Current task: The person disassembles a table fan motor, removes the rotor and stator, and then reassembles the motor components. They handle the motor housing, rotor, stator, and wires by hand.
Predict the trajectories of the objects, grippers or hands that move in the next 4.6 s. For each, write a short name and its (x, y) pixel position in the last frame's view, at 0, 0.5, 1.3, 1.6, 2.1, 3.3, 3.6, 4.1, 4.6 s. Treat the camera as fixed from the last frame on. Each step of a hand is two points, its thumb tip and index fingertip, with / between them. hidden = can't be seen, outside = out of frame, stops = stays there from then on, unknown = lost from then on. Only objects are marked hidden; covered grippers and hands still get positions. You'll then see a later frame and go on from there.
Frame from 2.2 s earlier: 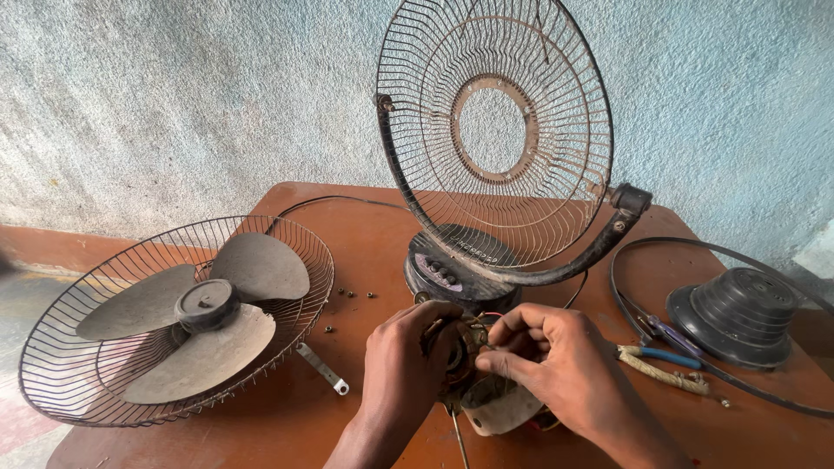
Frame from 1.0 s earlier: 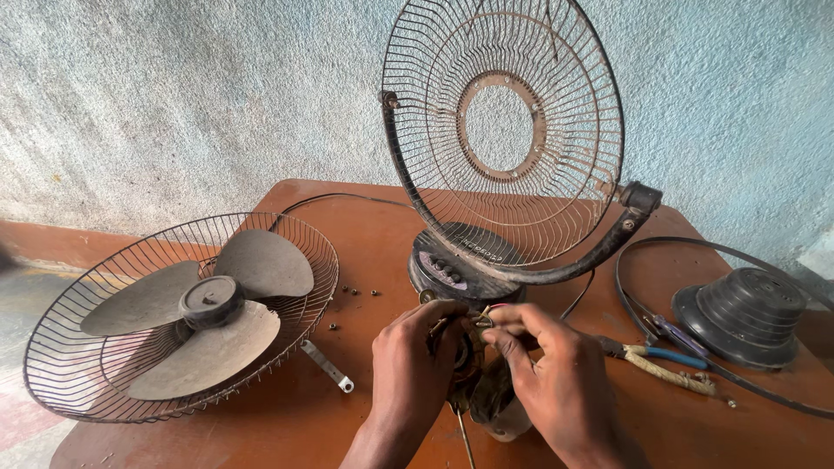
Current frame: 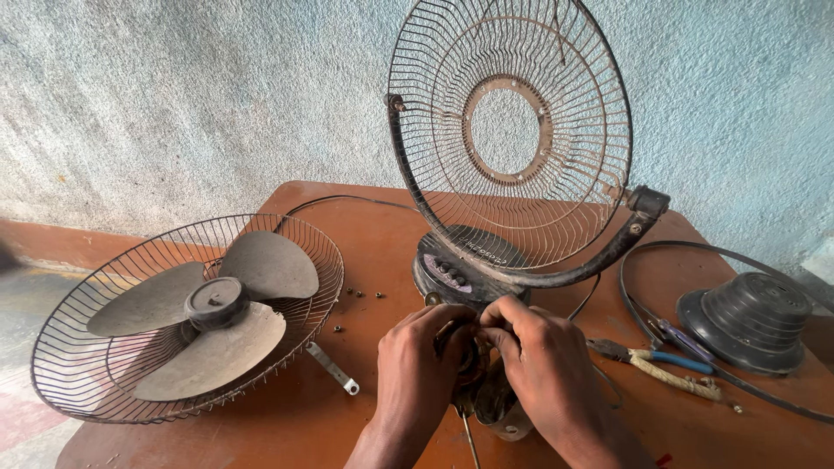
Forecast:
fan motor body with stator: (467, 358) (469, 359) (474, 358) (472, 359) (470, 357) (469, 357) (463, 358) (440, 364) (424, 369)
white motor end cover: (506, 413) (506, 413) (506, 413) (506, 413) (539, 400) (595, 409) (592, 406) (535, 421) (461, 427)
left hand: (465, 330)/(468, 312) (464, 334)/(472, 310) (471, 329)/(473, 313) (470, 329)/(470, 315) (468, 330)/(471, 317) (467, 334)/(472, 315) (460, 334)/(462, 314) (495, 416)/(442, 321) (482, 413)/(446, 325)
right hand: (495, 333)/(490, 314) (495, 335)/(487, 313) (558, 401)/(575, 345) (533, 440)/(553, 349) (542, 412)/(545, 373) (559, 380)/(568, 380) (549, 370)/(562, 369) (509, 364)/(525, 365) (479, 370)/(493, 374)

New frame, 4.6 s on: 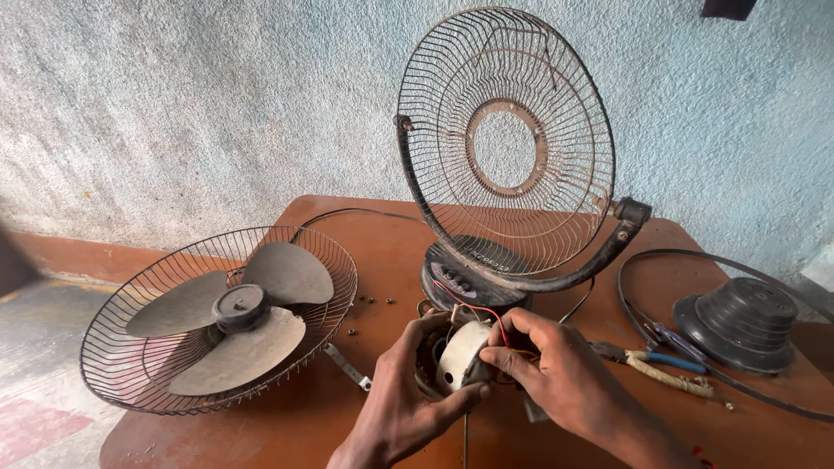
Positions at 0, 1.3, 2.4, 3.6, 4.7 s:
fan motor body with stator: (434, 356) (439, 356) (439, 350) (444, 347) (435, 339)
left hand: (486, 392)/(453, 318) (478, 414)/(460, 324) (480, 414)/(460, 308) (469, 345)/(453, 302) (461, 328)/(414, 295)
right hand: (483, 357)/(496, 361) (498, 376)/(519, 377) (508, 385)/(508, 386) (491, 362)/(489, 335) (489, 325)/(486, 324)

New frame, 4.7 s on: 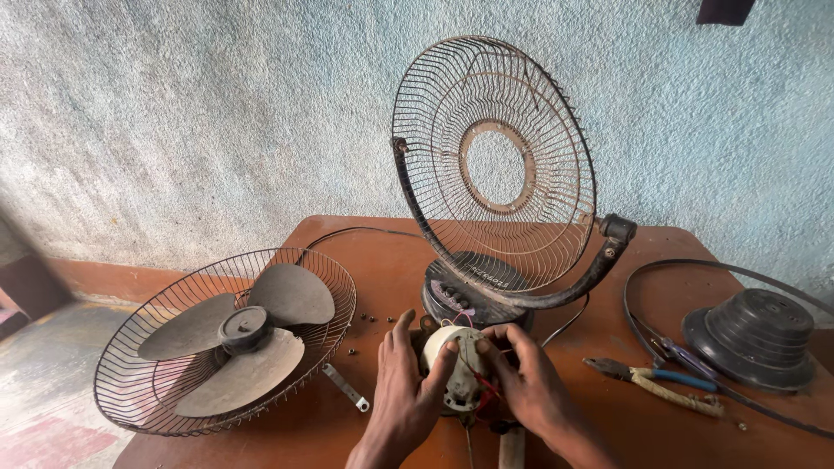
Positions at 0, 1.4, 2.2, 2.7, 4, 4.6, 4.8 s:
fan motor body with stator: (427, 358) (463, 374) (469, 374) (445, 388) (444, 383) (452, 389) (443, 390)
white motor end cover: (456, 366) (512, 380) (527, 389) (514, 399) (500, 395) (514, 397) (509, 397)
left hand: (451, 347)/(407, 315) (471, 376)/(455, 340) (468, 395)/(419, 342) (436, 379)/(451, 367) (468, 398)/(438, 354) (476, 410)/(436, 347) (455, 383)/(435, 369)
right hand: (482, 343)/(481, 342) (487, 426)/(506, 333) (497, 426)/(522, 337) (484, 441)/(511, 346) (478, 439)/(489, 337) (486, 450)/(489, 347) (481, 449)/(494, 341)

